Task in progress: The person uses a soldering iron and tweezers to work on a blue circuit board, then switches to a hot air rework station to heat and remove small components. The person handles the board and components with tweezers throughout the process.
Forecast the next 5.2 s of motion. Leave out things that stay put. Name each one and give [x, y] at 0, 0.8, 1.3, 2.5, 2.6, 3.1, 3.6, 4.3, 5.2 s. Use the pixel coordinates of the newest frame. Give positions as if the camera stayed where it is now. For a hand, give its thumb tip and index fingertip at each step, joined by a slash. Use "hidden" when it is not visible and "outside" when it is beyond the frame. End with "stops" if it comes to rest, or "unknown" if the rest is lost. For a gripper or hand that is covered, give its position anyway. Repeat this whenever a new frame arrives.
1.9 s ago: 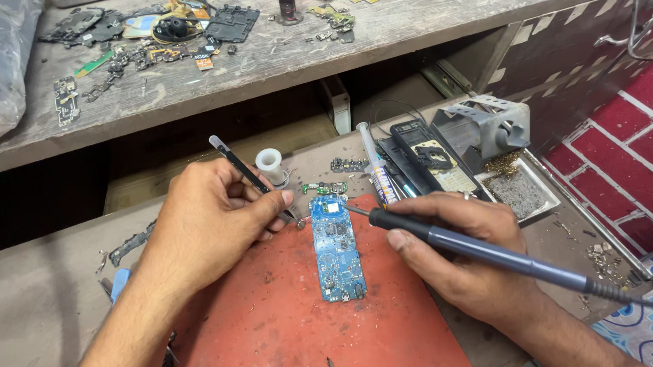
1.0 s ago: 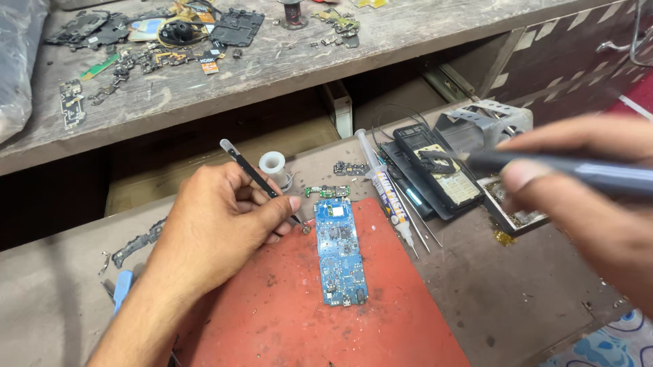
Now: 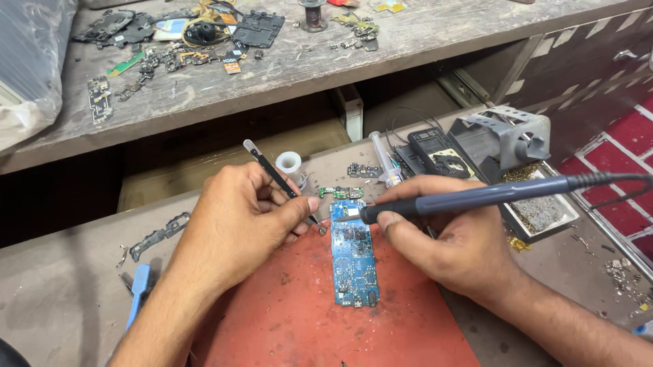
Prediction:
blue-grey soldering iron: [480, 197] [470, 224] [470, 229] [470, 229] [470, 229] [468, 232] stops
right hand: [389, 219]/[382, 207] [380, 235]/[377, 215] [381, 239]/[376, 216] [380, 234]/[375, 214] [380, 234]/[377, 214] [378, 238]/[374, 218] stops

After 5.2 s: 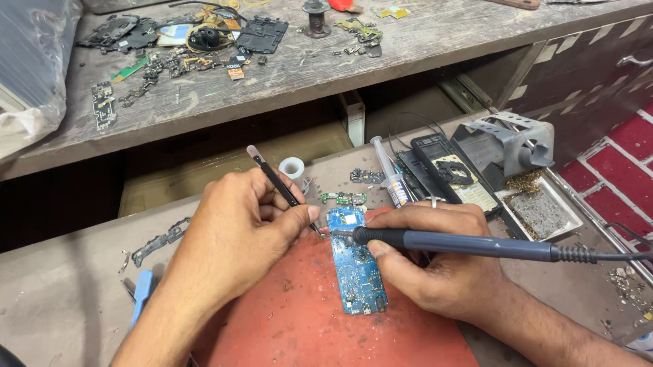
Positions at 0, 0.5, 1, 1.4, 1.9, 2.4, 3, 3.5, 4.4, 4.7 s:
black tweezers: [283, 190] [282, 190] [284, 190] [283, 190] [283, 189] [282, 189] [278, 186] [277, 187] [248, 175] [252, 176]
tiny round wired component: [321, 238] [322, 238] [322, 238] [323, 238] [322, 237] [322, 237] [318, 231] [318, 232] [296, 221] [297, 220]
left hand: [314, 208]/[292, 213] [314, 210]/[294, 212] [314, 210]/[298, 215] [312, 211]/[298, 211] [312, 211]/[295, 212] [311, 210]/[295, 210] [308, 207]/[287, 207] [310, 206]/[292, 203] [284, 192]/[266, 205] [287, 192]/[266, 190]

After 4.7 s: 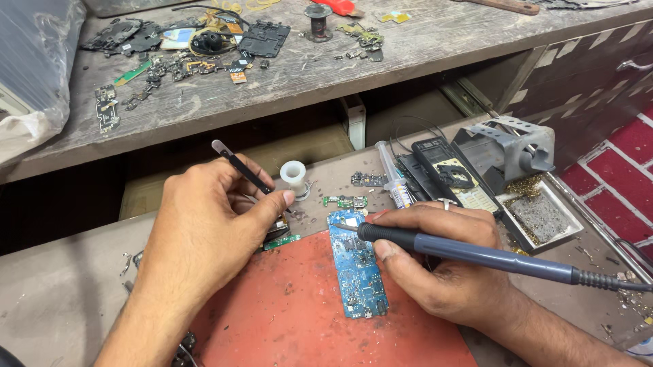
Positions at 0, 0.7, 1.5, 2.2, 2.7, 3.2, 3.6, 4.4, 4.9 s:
blue-grey soldering iron: [480, 256] [478, 255] [500, 241] [501, 242] [509, 243] [509, 247] [509, 238] [510, 251] [524, 225]
black tweezers: [254, 178] [268, 180] [280, 179] [298, 185] [306, 187] [304, 185] [307, 182] [314, 193] [299, 184]
left hand: [289, 194]/[268, 193] [289, 197]/[278, 183] [311, 195]/[297, 192] [329, 202]/[311, 196] [336, 206]/[318, 203] [329, 205]/[315, 192] [325, 197]/[315, 197] [334, 206]/[323, 204] [321, 201]/[314, 200]
right hand: [384, 244]/[377, 222] [385, 246]/[378, 222] [407, 235]/[389, 220] [404, 234]/[394, 216] [415, 235]/[408, 225] [412, 237]/[408, 226] [409, 226]/[417, 218] [410, 237]/[405, 220] [413, 219]/[428, 205]

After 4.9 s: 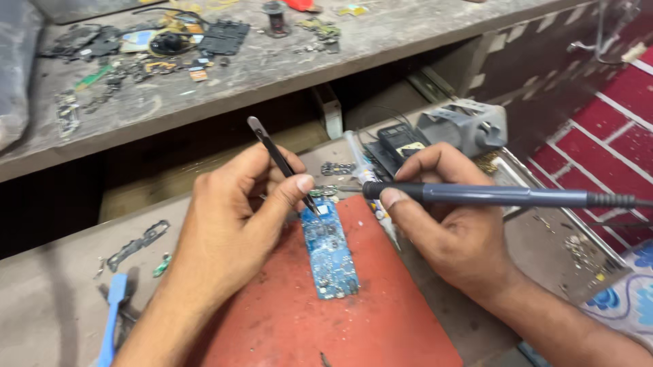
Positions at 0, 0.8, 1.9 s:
blue-grey soldering iron: [488, 195] [496, 56] [431, 123]
black tweezers: [284, 165] [315, 68] [318, 97]
left hand: [305, 180]/[298, 180] [338, 78]/[328, 80] [335, 105]/[314, 116]
right hand: [390, 195]/[403, 182] [427, 73]/[428, 80] [375, 126]/[382, 114]

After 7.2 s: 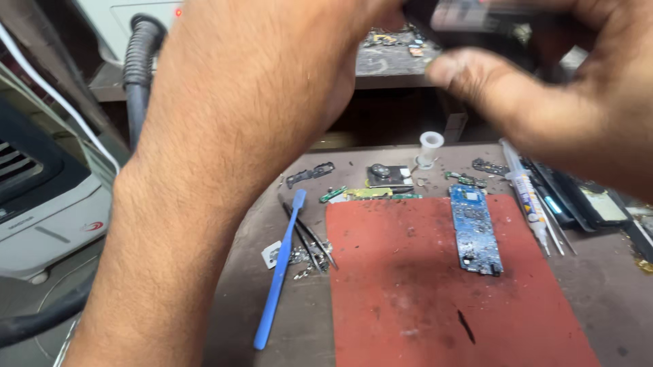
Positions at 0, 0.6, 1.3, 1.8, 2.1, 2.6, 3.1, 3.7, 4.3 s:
black tweezers: hidden [439, 102] [501, 97] hidden hidden hidden hidden hidden hidden
black hot air gun: [480, 22] [368, 50] [351, 96] [355, 91] [369, 100] [398, 118] [402, 142] [381, 136] [381, 151]
silver metal tweezers: [314, 240] hidden hidden hidden hidden hidden [549, 220] [535, 226] [528, 220]
left hand: [329, 24]/[368, 4] [387, 172]/[339, 75] [383, 143]/[306, 42] [378, 120]/[307, 23] [395, 143]/[328, 37] [421, 155]/[353, 51] [425, 173]/[374, 79] [406, 168]/[348, 86] [406, 173]/[338, 97]
right hand: [458, 69]/[479, 40] [394, 121]/[426, 100] [447, 112]/[440, 111] outside unknown

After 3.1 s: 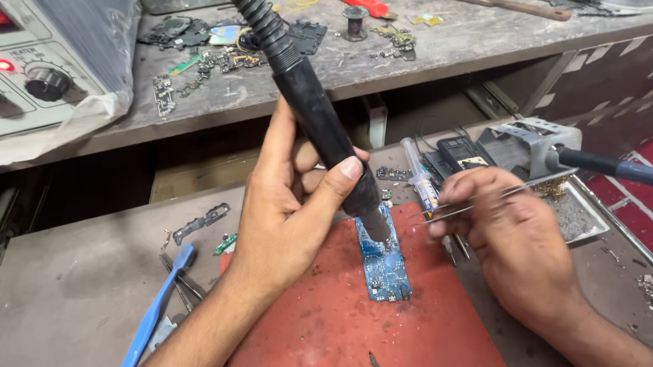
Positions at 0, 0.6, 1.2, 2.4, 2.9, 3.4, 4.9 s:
black hot air gun: [329, 138] [310, 132] [314, 148] [322, 168] [325, 165] [330, 169] [329, 168]
silver metal tweezers: [474, 204] [468, 211] [460, 206] [455, 218] stops
left hand: [352, 167]/[297, 76] [335, 163]/[274, 83] [337, 168]/[267, 95] [344, 182]/[275, 113] [350, 182]/[274, 109] [352, 187]/[281, 115] [351, 184]/[280, 113]
right hand: [482, 190]/[454, 197] [446, 227]/[441, 210] [442, 220]/[441, 203] [444, 230]/[444, 210] [446, 226]/[447, 207] [442, 230]/[443, 211] [442, 227]/[441, 210]

